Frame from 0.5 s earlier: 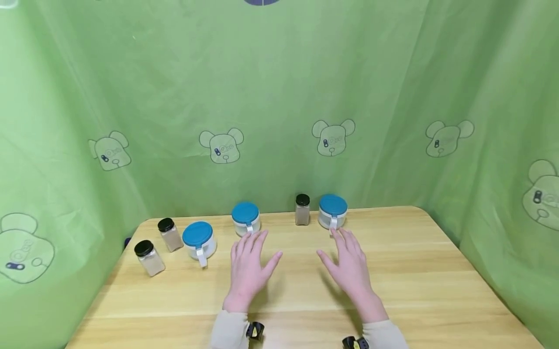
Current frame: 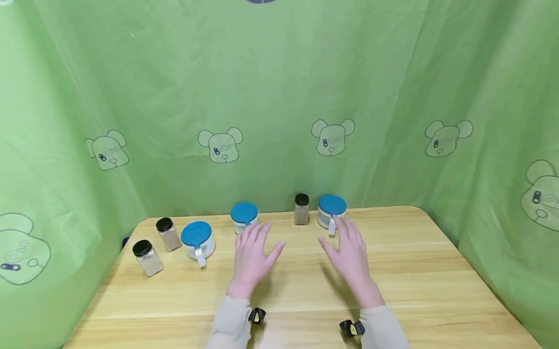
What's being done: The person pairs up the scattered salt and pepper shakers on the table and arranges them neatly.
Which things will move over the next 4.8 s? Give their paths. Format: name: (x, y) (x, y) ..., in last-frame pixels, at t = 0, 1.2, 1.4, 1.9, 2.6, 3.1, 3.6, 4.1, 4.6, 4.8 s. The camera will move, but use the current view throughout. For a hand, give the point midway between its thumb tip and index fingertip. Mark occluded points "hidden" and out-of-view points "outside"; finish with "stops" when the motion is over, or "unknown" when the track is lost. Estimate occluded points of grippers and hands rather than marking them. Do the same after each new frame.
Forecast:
left hand: (292, 231) (305, 211) (308, 208) (311, 204) stops
right hand: (341, 226) (344, 205) (345, 201) (346, 203) stops

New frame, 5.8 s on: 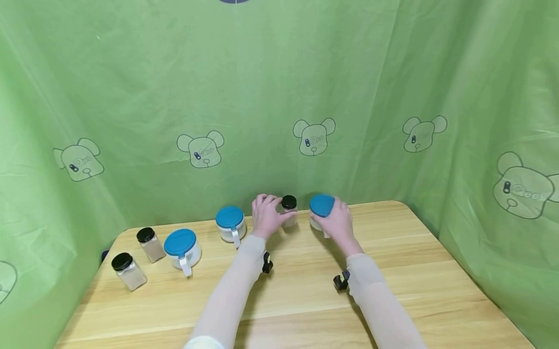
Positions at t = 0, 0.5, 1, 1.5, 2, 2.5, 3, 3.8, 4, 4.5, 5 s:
glass shaker with black lid: (289, 210) (291, 213) (296, 218) (303, 225) (312, 230) (324, 235) (334, 241) (344, 249) (345, 249) (351, 253) (351, 254)
white seasoning pot with blue lid: (322, 212) (326, 215) (334, 218) (342, 223) (351, 229) (360, 235) (369, 242) (378, 251) stops
left hand: (302, 206) (306, 209) (310, 215) (317, 220) (328, 226) (339, 231) (347, 236) (358, 245) (359, 246) (365, 249) (366, 249)
right hand: (337, 205) (341, 207) (348, 211) (356, 215) (366, 221) (374, 226) (382, 232) (391, 241) stops

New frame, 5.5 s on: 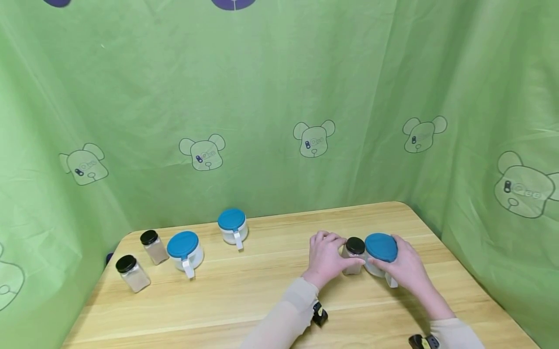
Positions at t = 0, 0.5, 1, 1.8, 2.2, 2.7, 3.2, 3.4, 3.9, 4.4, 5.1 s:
left hand: (369, 250) (368, 250) (367, 251) (365, 248) (360, 245) (349, 246) (336, 247) (330, 247) (312, 253) (290, 260) (262, 264)
right hand: (394, 245) (393, 246) (393, 247) (393, 246) (393, 242) (391, 242) (382, 235) (376, 233) (359, 234) (344, 237) (321, 242)

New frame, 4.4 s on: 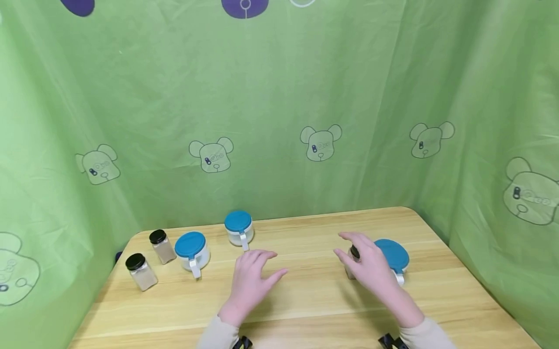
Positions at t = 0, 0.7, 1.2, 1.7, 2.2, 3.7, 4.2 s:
left hand: (295, 262) (268, 265) (252, 263) (234, 259) (212, 252) (163, 250) (155, 254)
right hand: (350, 240) (327, 245) (310, 247) (298, 251) (287, 250) (262, 239) (260, 234)

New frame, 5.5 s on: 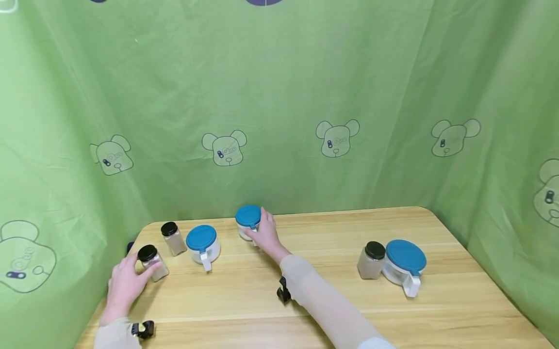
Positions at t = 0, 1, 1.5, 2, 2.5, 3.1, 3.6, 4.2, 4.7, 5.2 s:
glass shaker with black lid: (153, 263) (153, 263) (153, 263) (154, 263) (154, 264) (154, 263) (157, 262) (161, 261) (169, 260) (177, 258)
white seasoning pot with blue lid: (249, 222) (249, 223) (249, 222) (249, 222) (250, 222) (253, 222) (252, 224) (254, 226) (258, 227) (262, 229)
left hand: (166, 256) (165, 256) (165, 256) (165, 256) (164, 257) (165, 256) (170, 254) (174, 254) (181, 253) (190, 251)

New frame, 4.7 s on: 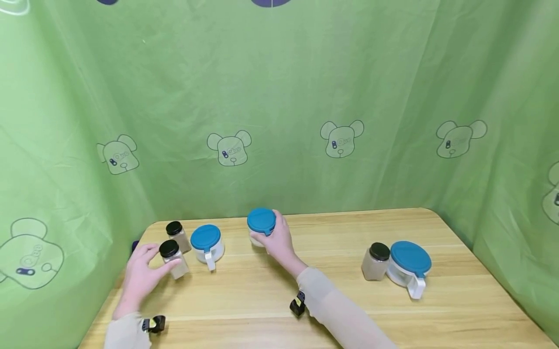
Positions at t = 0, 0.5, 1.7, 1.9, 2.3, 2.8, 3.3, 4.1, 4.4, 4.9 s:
glass shaker with black lid: (174, 259) (182, 257) (207, 257) (213, 259) (220, 259) (227, 260) (234, 258) (246, 249) (253, 246) (264, 244)
white seasoning pot with blue lid: (262, 227) (267, 229) (281, 232) (284, 232) (288, 234) (292, 237) (297, 238) (304, 239) (308, 239) (315, 243)
left hand: (186, 252) (194, 250) (221, 251) (226, 252) (234, 253) (240, 253) (247, 252) (260, 243) (266, 240) (278, 237)
right hand: (276, 220) (281, 221) (296, 225) (298, 225) (301, 227) (306, 229) (312, 230) (318, 231) (321, 232) (329, 235)

